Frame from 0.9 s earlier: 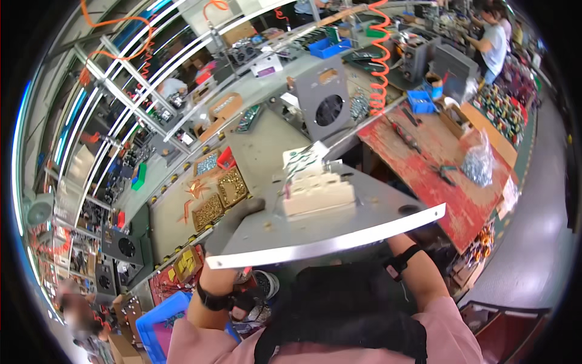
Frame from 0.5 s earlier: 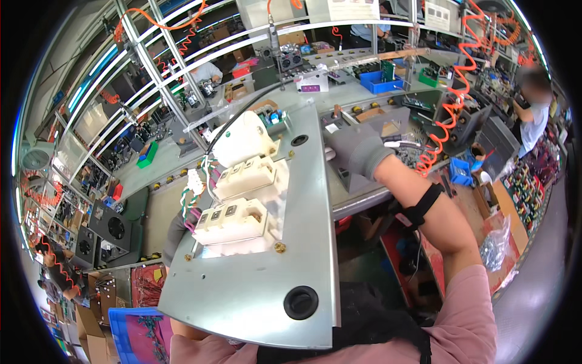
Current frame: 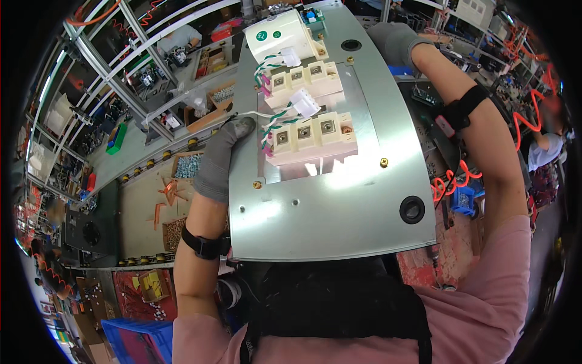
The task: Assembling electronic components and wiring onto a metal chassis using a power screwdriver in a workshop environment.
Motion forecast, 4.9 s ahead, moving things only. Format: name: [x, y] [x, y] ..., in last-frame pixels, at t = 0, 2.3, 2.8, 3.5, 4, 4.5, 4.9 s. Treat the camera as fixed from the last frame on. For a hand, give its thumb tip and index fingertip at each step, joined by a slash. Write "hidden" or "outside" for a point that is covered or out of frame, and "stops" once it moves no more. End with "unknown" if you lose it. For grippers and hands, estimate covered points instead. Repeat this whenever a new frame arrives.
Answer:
silver mounting plate with electronic components: [318, 132] [335, 126] stops
dark gray chassis with fan panel: [414, 114] [357, 172] stops
red and black power screwdriver: hidden hidden [431, 244] [396, 239] [342, 266] [341, 244] [348, 243]
left hand: [242, 124]/[256, 119] [187, 239]/[187, 240] [177, 220]/[180, 225] [309, 216]/[320, 222] [308, 220]/[317, 230] [315, 182]/[314, 191] [320, 186]/[322, 187]
right hand: [370, 52]/[367, 44] [420, 77]/[418, 59] [434, 241]/[432, 231] [396, 252]/[401, 232] [334, 278]/[349, 259] [325, 261]/[340, 246] [331, 255]/[351, 242]

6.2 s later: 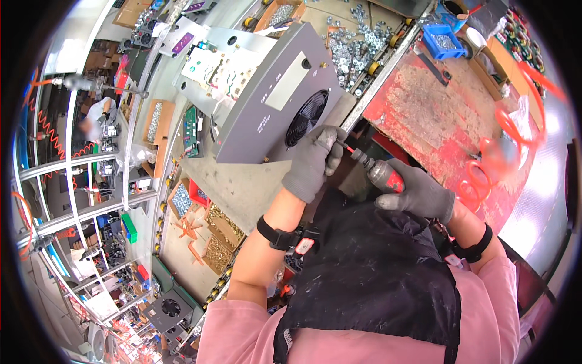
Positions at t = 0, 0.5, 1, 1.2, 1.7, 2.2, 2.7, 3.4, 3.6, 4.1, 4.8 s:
silver mounting plate with electronic components: [223, 71] [223, 71] [223, 71] [223, 71] [223, 71] [223, 71] [225, 79] [254, 50] [229, 69] [232, 107] [237, 125]
dark gray chassis with fan panel: [277, 105] [277, 105] [285, 110] [284, 111] [291, 101] [299, 102] [305, 114] [305, 26] [238, 5] [195, 36] [170, 90]
red and black power screwdriver: [382, 175] [376, 116] [375, 111] [379, 105] [387, 93] [437, 115] [446, 112] [458, 107] [458, 107] [458, 107] hidden
green circuit board on gray bracket: [191, 130] [191, 130] [191, 130] [191, 130] [191, 130] [191, 130] [191, 130] [176, 145] [164, 166] stops
left hand: [332, 128]/[342, 137] [335, 116]/[331, 100] [288, 94]/[307, 80] [281, 99]/[307, 83] [287, 85]/[315, 71] [190, 146]/[191, 137] [211, 152]/[217, 151] [189, 169]/[185, 170] [181, 139]/[182, 136] [216, 173]/[220, 171] [236, 211]/[258, 208]
right hand: [378, 205]/[382, 175] [370, 136]/[377, 114] [374, 131]/[381, 106] [378, 123]/[386, 99] [382, 108]/[390, 84] [432, 127]/[439, 108] [341, 62]/[346, 52] outside outside outside [331, 78]/[321, 77]

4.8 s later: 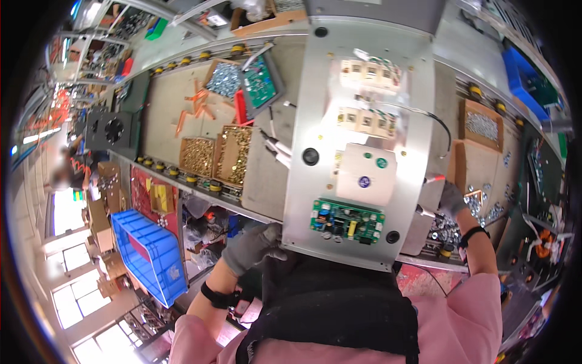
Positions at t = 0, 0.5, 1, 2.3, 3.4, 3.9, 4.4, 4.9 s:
silver mounting plate with electronic components: [362, 146] [402, 152] [401, 158] [366, 143] [325, 158] [322, 152] stops
dark gray chassis with fan panel: [373, 18] [408, 25] [413, 21] [313, 110] [314, 273] [300, 269] stops
green circuit board on gray bracket: [261, 83] [262, 81] [284, 74] [251, 92] stops
left hand: [272, 224]/[286, 231] [251, 107]/[251, 107] [261, 92]/[262, 88] [289, 190]/[293, 174] [325, 221]/[324, 209] [329, 216]/[331, 204] [323, 215]/[326, 203] [332, 223]/[333, 206]
right hand: [431, 202]/[430, 187] [446, 188]/[447, 189] [459, 204]/[461, 197] [434, 230]/[424, 214] [398, 205]/[387, 195] [334, 244]/[339, 229] [333, 246]/[330, 251] [362, 205]/[364, 194]

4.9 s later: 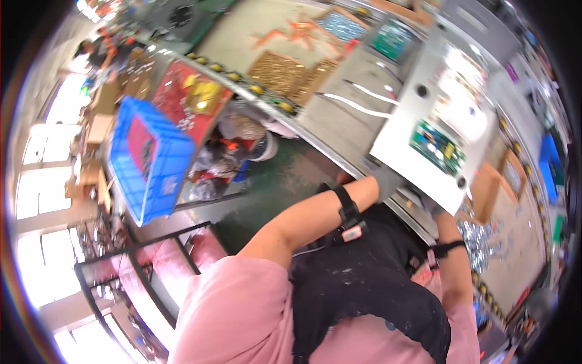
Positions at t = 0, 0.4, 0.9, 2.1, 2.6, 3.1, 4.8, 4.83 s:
thin black wire with white connector: hidden hidden hidden [202, 45] [222, 73] [273, 45] [397, 194] [397, 195]
thin red wire with white connector: hidden hidden hidden [238, 52] [284, 78] hidden [350, 124] [350, 124]
left hand: [410, 183]/[416, 168] [290, 145]/[294, 143] [195, 120]/[193, 122] [185, 32]/[206, 33] [231, 49]/[246, 53] [256, 88]/[269, 93] [405, 156]/[405, 157] [405, 156]/[405, 157]
right hand: [426, 184]/[431, 176] [433, 193]/[436, 189] [386, 210]/[387, 204] [203, 52]/[213, 48] [239, 33]/[258, 33] [319, 19]/[327, 19] [424, 190]/[427, 181] [423, 190]/[426, 182]

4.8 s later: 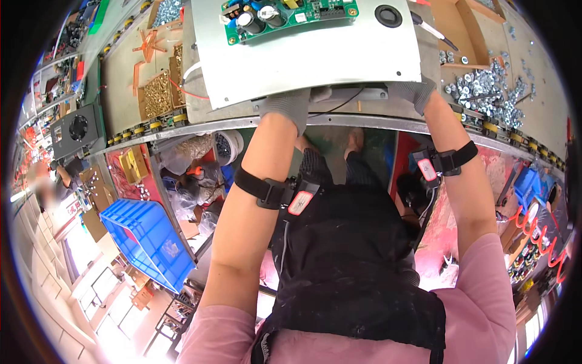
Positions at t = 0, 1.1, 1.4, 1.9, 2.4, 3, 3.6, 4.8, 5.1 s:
thin black wire with white connector: [341, 105] [345, 107] [341, 101] [337, 97] [331, 98] [334, 98] [333, 99] [311, 126] [317, 129]
left hand: [307, 54]/[313, 56] [311, 54]/[322, 64] [312, 60]/[326, 75] [318, 59]/[328, 69] [319, 71]/[314, 63] [335, 85]/[327, 62] [329, 84]/[331, 65] [321, 105]/[319, 93] [328, 110]/[326, 96]
right hand: [374, 73]/[371, 60] [382, 82]/[378, 71] [380, 79]/[378, 72] [369, 92]/[368, 81] [379, 78]/[376, 72] [379, 83]/[378, 80] [374, 84]/[369, 73] [372, 63]/[366, 64] [378, 68]/[370, 71]

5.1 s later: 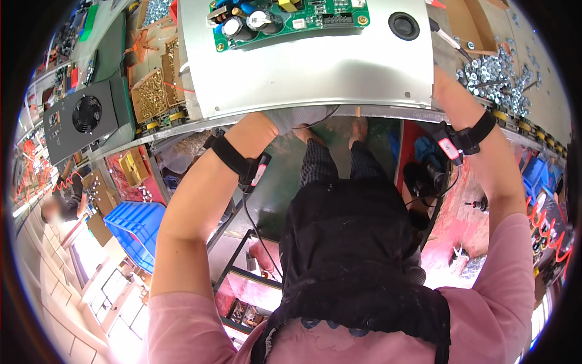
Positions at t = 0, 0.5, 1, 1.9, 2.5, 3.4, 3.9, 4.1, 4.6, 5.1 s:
left hand: [332, 100]/[328, 85] [341, 100]/[340, 81] [338, 99]/[350, 83] [278, 82]/[292, 81] [273, 67]/[284, 62] [264, 102]/[267, 93] [265, 115]/[268, 106] [266, 119]/[269, 109] [269, 125]/[272, 114] [271, 120]/[274, 111]
right hand: [382, 54]/[373, 57] [400, 47]/[392, 52] [390, 52]/[381, 57] [317, 77]/[317, 64] unknown

